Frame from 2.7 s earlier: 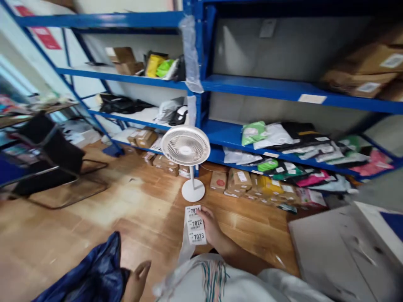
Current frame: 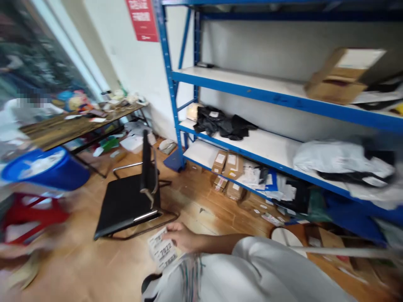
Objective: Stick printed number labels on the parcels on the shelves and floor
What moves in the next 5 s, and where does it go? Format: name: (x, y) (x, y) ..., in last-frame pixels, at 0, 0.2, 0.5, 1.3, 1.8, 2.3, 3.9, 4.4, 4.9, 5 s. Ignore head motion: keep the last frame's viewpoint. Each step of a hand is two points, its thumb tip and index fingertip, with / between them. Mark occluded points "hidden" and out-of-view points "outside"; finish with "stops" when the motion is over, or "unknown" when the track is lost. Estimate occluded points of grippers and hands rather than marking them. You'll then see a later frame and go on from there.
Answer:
strip of printed number labels: (163, 249) (118, 262) outside hidden hidden hidden hidden hidden hidden hidden
right hand: (161, 238)/(157, 235) (117, 250)/(114, 244) outside unknown

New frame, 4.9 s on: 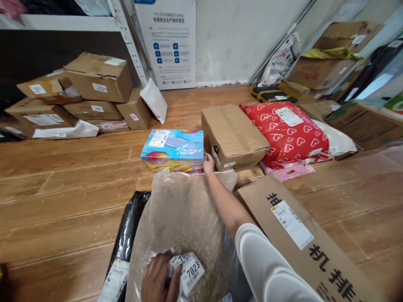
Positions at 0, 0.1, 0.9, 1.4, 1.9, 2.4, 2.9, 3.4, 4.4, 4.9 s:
strip of printed number labels: (188, 271) (189, 270) outside outside outside outside outside outside outside outside
left hand: (178, 268)/(177, 261) (178, 268)/(176, 261) outside outside outside outside outside unknown
right hand: (204, 154)/(202, 154) (205, 161)/(202, 161) outside outside outside outside outside outside outside outside

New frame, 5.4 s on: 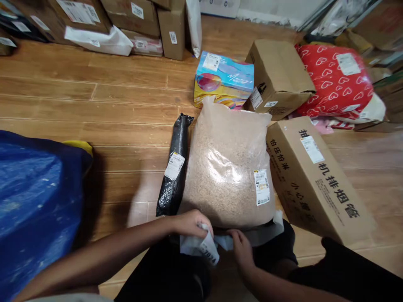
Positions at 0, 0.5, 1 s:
strip of printed number labels: (208, 246) (187, 201) (180, 200)
left hand: (208, 239)/(212, 239) (184, 197)/(186, 190) (180, 190)/(181, 191)
right hand: (228, 225)/(223, 232) (189, 192)/(188, 199) (186, 188)/(182, 189)

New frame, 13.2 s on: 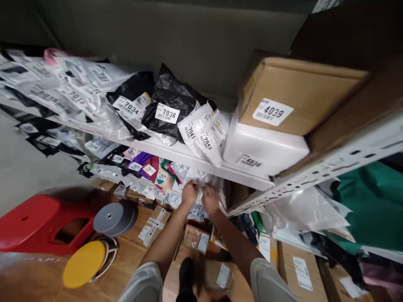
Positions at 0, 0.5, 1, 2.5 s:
flat white plastic mailer parcel: hidden (192, 185) (170, 194) (167, 213)
left hand: (197, 189)/(198, 185) (195, 185)/(194, 186) (154, 215)/(152, 217) (147, 214)/(145, 212)
right hand: (205, 195)/(202, 187) (200, 177)/(205, 174) unknown

